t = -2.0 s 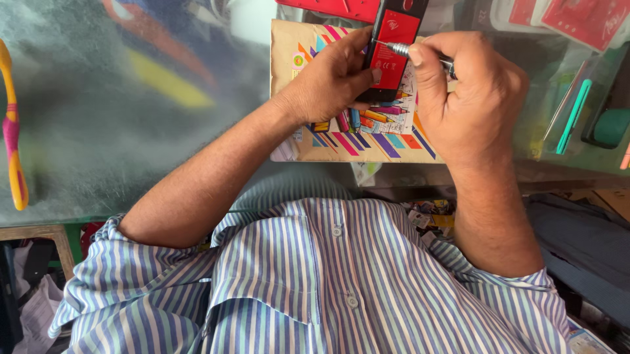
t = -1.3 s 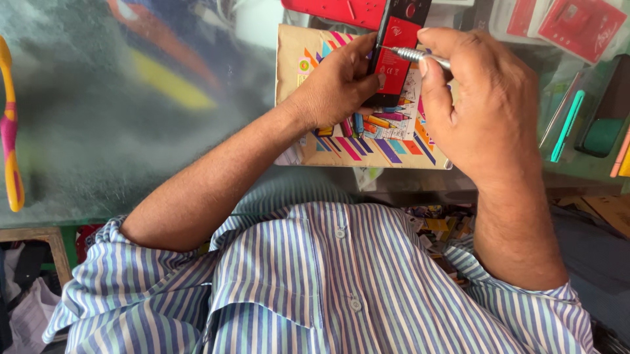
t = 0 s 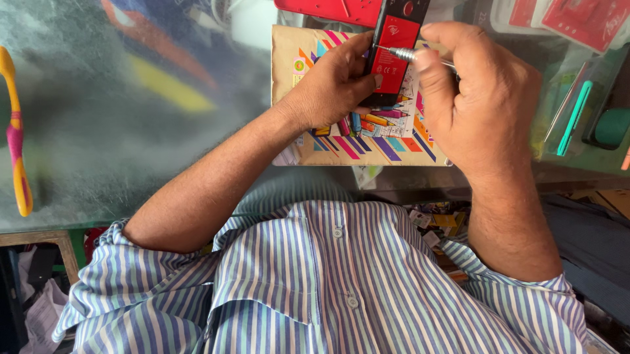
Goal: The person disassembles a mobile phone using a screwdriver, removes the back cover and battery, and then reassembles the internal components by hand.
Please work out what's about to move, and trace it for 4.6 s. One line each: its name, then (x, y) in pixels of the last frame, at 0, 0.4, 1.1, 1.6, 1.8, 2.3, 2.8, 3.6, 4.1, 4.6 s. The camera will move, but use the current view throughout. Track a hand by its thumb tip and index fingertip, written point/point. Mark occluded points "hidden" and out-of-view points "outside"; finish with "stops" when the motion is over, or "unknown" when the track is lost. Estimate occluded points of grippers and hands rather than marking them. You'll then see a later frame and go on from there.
black phone with red battery: (396, 47) (394, 46) (389, 46) (387, 49) (391, 48) (408, 55) (411, 51) (414, 68) (408, 69) (407, 68)
silver precision screwdriver: (417, 57) (423, 56) (454, 64) (444, 71) (475, 63) (425, 146) (425, 143) (476, 124) (429, 69) (426, 72)
left hand: (378, 78)/(386, 34) (377, 79)/(388, 33) (369, 79)/(364, 10) (384, 70)/(380, 71) (381, 73)/(378, 76) (391, 75)/(389, 77) unknown
right hand: (425, 59)/(434, 38) (432, 59)/(431, 36) (470, 60)/(482, 47) (460, 62)/(471, 44) (492, 62)/(499, 48) (418, 87)/(413, 97) (422, 80)/(419, 92) (517, 89)/(505, 85) (437, 76)/(454, 63) (430, 77)/(445, 69)

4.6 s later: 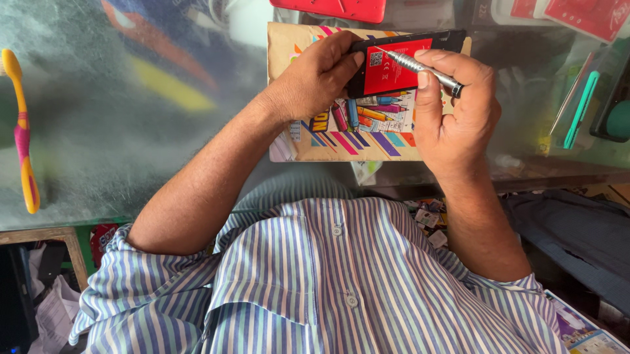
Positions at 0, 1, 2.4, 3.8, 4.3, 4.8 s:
black phone with red battery: (404, 64) (402, 66) (397, 67) (396, 68) (374, 95) (372, 97)
silver precision screwdriver: (420, 69) (408, 61) (399, 63) (414, 47) (388, 64) (393, 72)
left hand: (362, 56)/(362, 65) (362, 58)/(360, 62) (364, 62)/(364, 60) (361, 64)/(360, 63) (335, 82)/(340, 76) (340, 85)/(345, 74)
right hand: (425, 74)/(440, 66) (411, 61)/(429, 66) (406, 70)/(413, 54) (416, 53)/(429, 41) (379, 68)/(388, 50) (383, 77)/(396, 58)

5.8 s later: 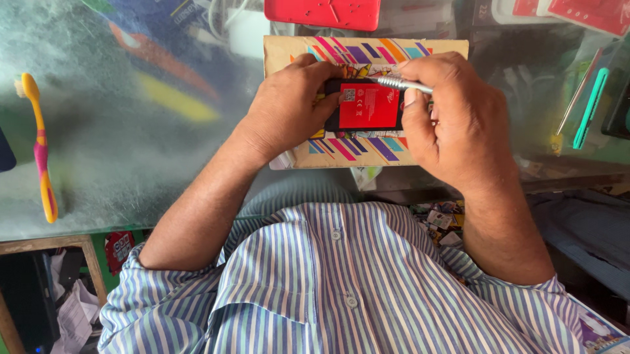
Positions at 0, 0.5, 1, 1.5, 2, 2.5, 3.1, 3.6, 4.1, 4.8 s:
black phone with red battery: (376, 105) (376, 111) (368, 117) (368, 117) (368, 117) (368, 117) (368, 117) (358, 120) (355, 122) (376, 116)
silver precision screwdriver: (404, 85) (409, 85) (423, 91) (378, 98) (372, 95) (343, 85) (349, 87) (348, 91) (343, 96) (389, 88)
left hand: (340, 96)/(338, 71) (348, 89)/(347, 77) (314, 28)/(331, 10) (329, 169)/(343, 133) (323, 172)/(343, 136) (323, 166)/(342, 135) (324, 123)/(323, 98) (332, 98)/(336, 86) (338, 98)/(334, 89) (339, 82)/(331, 78)
right hand: (411, 91)/(413, 75) (426, 83)/(433, 71) (432, 93)/(447, 75) (381, 99)/(395, 81) (371, 97)/(384, 83) (339, 98)/(364, 88) (357, 96)/(356, 74) (360, 93)/(351, 77) (353, 101)/(349, 83) (402, 92)/(411, 80)

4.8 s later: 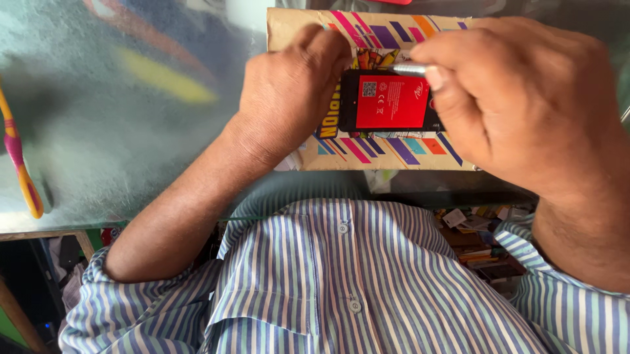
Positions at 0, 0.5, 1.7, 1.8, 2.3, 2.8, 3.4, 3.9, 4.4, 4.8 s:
black phone with red battery: (392, 101) (392, 101) (392, 101) (392, 101) (364, 117) (371, 110) (373, 108) (396, 101) stops
silver precision screwdriver: (411, 69) (408, 101) (357, 100) (353, 100) (360, 106) (359, 99) (363, 100) (421, 92) (490, 110) (521, 124)
left hand: (348, 55)/(339, 51) (312, 10)/outside (325, 154)/(340, 124) (327, 151)/(335, 129) (342, 115)/(337, 97) (348, 112)/(339, 88) (344, 108)/(341, 90) (340, 86)/(337, 79) unknown
right hand: (427, 74)/(441, 58) (413, 113)/(438, 95) (365, 118)/(364, 93) (369, 114)/(360, 83) (375, 119)/(367, 92) (370, 109)/(365, 85) (381, 109)/(368, 86) (429, 97)/(437, 82) (510, 119)/(532, 119) (553, 134)/(551, 125)

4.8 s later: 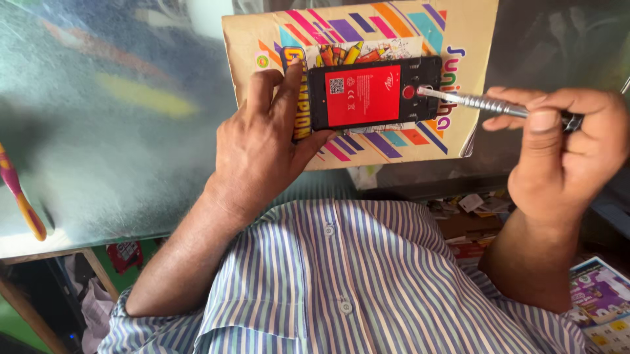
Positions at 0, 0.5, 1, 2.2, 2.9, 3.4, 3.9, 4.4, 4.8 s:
black phone with red battery: (374, 93) (399, 100) (406, 82) (380, 81) (375, 85) (375, 92) (375, 89) (374, 91) (372, 97)
silver precision screwdriver: (497, 106) (436, 151) (463, 146) (398, 91) (371, 83) (377, 95) (373, 86) (366, 81) (358, 80)
left hand: (328, 136)/(296, 65) (331, 107)/(327, 59) (321, 81)/(336, 72) (322, 80)/(323, 68) (325, 84)/(323, 66) (332, 90)/(326, 68) (335, 90)/(323, 77) (335, 95)/(320, 74) (336, 98)/(311, 78)
right hand: (531, 115)/(531, 104) (457, 118)/(442, 110) (473, 88)/(464, 90) (407, 97)/(422, 79) (382, 98)/(395, 83) (386, 105)/(384, 85) (388, 96)/(382, 70) (377, 79)/(381, 61) (366, 77)/(368, 61)

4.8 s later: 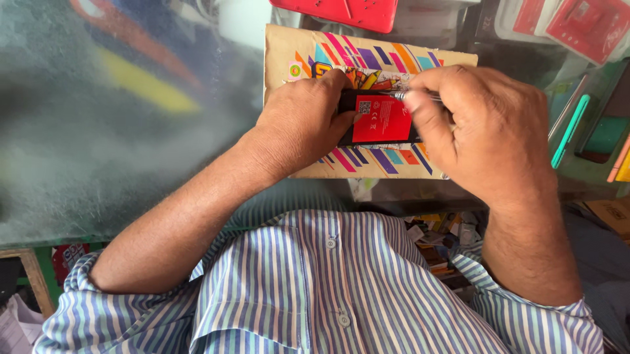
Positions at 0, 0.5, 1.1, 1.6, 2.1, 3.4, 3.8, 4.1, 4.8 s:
silver precision screwdriver: (408, 95) (413, 92) (399, 95) (415, 99) (450, 98) (433, 119) (440, 162) (427, 167) (423, 154)
left hand: (354, 114)/(332, 93) (353, 116)/(340, 89) (370, 104)/(362, 82) (374, 100)/(362, 89) (369, 89)/(354, 87) outside (343, 181)/(345, 155) (327, 173)/(345, 138) (328, 180)/(341, 156)
right hand: (415, 93)/(421, 81) (410, 93)/(417, 76) (410, 99)/(412, 84) (424, 104)/(423, 82) (463, 105)/(473, 97) (457, 129)/(460, 126) (468, 167)/(473, 161) (445, 178)/(457, 166) (437, 166)/(453, 153)

